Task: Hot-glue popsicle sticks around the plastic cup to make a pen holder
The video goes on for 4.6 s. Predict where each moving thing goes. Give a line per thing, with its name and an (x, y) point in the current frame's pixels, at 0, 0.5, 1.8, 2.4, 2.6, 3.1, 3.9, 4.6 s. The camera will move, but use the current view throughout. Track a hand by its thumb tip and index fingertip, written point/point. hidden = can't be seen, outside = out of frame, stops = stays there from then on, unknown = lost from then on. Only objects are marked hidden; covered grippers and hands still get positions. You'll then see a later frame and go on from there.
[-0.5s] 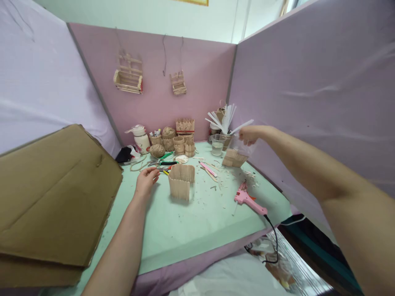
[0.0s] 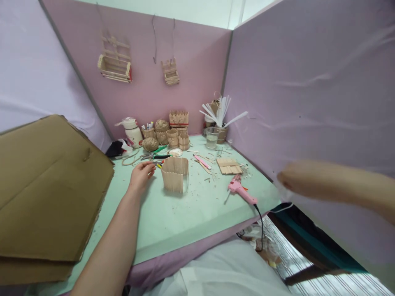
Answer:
plastic cup covered with popsicle sticks: (175, 175) (175, 175) (175, 175) (175, 175) (175, 175) (175, 175) (175, 175) (182, 181)
bundle of popsicle sticks: (229, 166) (229, 166) (220, 160) stops
left hand: (156, 164)/(153, 163) (149, 161)/(145, 160) unknown
right hand: (296, 190)/(298, 194) (251, 176)/(248, 179) (224, 156)/(224, 157) (231, 148)/(232, 148) (234, 146)/(232, 143) (219, 154)/(223, 155) (186, 216)/(185, 223) (184, 185)/(185, 188)

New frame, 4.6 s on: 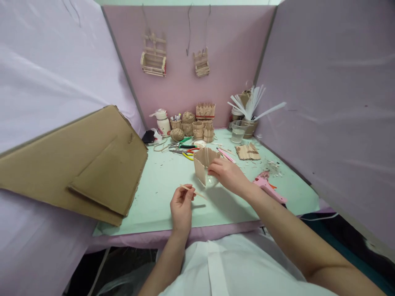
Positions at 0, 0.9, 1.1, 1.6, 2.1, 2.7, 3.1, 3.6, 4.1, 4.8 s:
pink hot glue gun: (268, 187) (268, 187) (268, 187) (265, 184) (263, 178) (225, 208) stops
wooden popsicle stick: (195, 192) (201, 196) (201, 198) (198, 196) (194, 194) (192, 200) (193, 200) stops
left hand: (192, 187)/(192, 188) (200, 195)/(198, 191) (197, 194)/(197, 193) (191, 193)/(190, 191) (187, 192)/(184, 191) (191, 200)/(189, 198) (190, 201)/(191, 201) stops
right hand: (208, 171)/(209, 174) (206, 203)/(205, 205) (206, 205)/(206, 206) (264, 189)/(273, 189) (261, 182)/(255, 186) (230, 212)/(219, 219) (229, 213)/(220, 220) (229, 212)/(222, 222) (229, 212)/(224, 223) (230, 210)/(227, 222)

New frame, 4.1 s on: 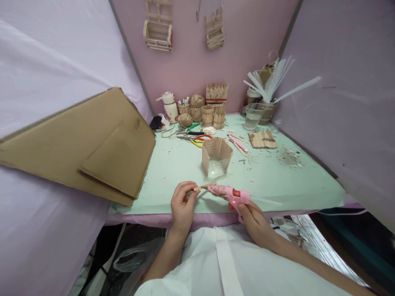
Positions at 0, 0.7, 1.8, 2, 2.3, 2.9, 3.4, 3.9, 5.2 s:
pink hot glue gun: (233, 197) (233, 195) (238, 191) (238, 190) (241, 188) (287, 178) (291, 184) stops
wooden popsicle stick: (201, 187) (203, 186) (204, 186) (204, 186) (204, 186) (211, 187) (216, 185) (219, 178) (216, 169)
left hand: (197, 189)/(198, 188) (196, 189)/(197, 188) (196, 189)/(198, 188) (196, 189)/(197, 188) (196, 189)/(197, 188) (204, 190)/(204, 189) (215, 189)/(219, 187) (212, 177)/(201, 156) (216, 161)/(215, 161)
right hand: (238, 201)/(231, 211) (239, 200)/(235, 211) (242, 197)/(240, 208) (242, 195)/(243, 209) (245, 194)/(246, 207) (285, 180)/(292, 181) (218, 188)/(217, 192) (225, 174)/(226, 179) (220, 159)/(222, 164)

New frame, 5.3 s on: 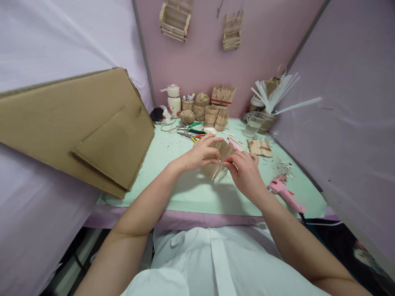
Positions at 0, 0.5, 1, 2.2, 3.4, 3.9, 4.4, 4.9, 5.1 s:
left hand: (219, 162)/(218, 163) (220, 162)/(218, 162) (218, 167)/(224, 149) (217, 179)/(205, 141) (217, 179)/(205, 141) (216, 180)/(206, 140) (216, 178)/(204, 141) (216, 177)/(213, 146) (218, 170)/(214, 148)
right hand: (224, 160)/(225, 165) (223, 160)/(224, 165) (222, 163)/(223, 164) (222, 171)/(221, 159) (223, 166)/(223, 169) (224, 164)/(223, 169) (229, 164)/(230, 155) (222, 180)/(239, 151) (223, 175)/(236, 148)

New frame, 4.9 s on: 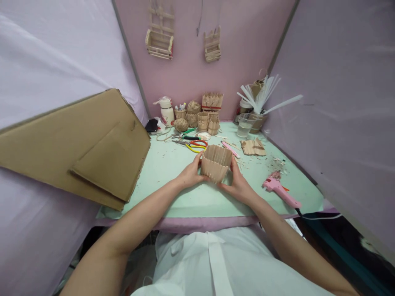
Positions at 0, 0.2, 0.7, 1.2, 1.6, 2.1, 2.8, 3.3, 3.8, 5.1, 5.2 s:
plastic cup covered with popsicle sticks: (216, 164) (215, 161) (212, 163) (210, 159) (213, 164) (209, 159) (209, 161) (211, 160) (210, 165) stops
left hand: (211, 181)/(206, 151) (211, 174)/(207, 153) (207, 171)/(207, 155) (205, 164)/(203, 153) (208, 172)/(208, 158) (205, 162)/(205, 153) (205, 166)/(204, 154) (204, 168)/(207, 155) (207, 175)/(202, 145) (202, 181)/(202, 150) (201, 181)/(202, 150)
right hand: (217, 183)/(230, 153) (216, 178)/(227, 151) (219, 156)/(231, 139) (210, 173)/(225, 150) (225, 151)/(241, 135) (209, 175)/(225, 151) (213, 170)/(229, 149) (214, 174)/(220, 153) (212, 180)/(219, 162) (215, 189)/(215, 165) (224, 187)/(221, 166)

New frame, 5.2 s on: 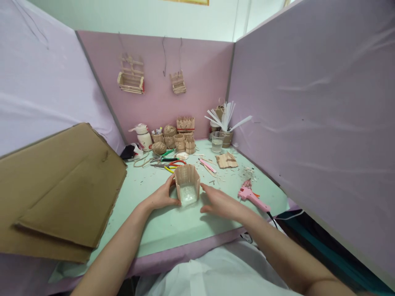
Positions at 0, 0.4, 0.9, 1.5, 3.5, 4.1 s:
pink hot glue gun: (252, 197) (252, 197) (252, 197) hidden hidden (207, 218)
wooden popsicle stick: hidden hidden hidden (202, 187) (181, 215) (177, 220)
left hand: (181, 204)/(179, 172) (181, 204)/(177, 170) (180, 205)/(174, 168) (187, 213)/(187, 202) (173, 218)/(172, 216) (173, 223)/(174, 221)
right hand: (203, 206)/(199, 184) (227, 162)/(230, 160) (227, 159)/(231, 159) (219, 195)/(220, 195) unknown

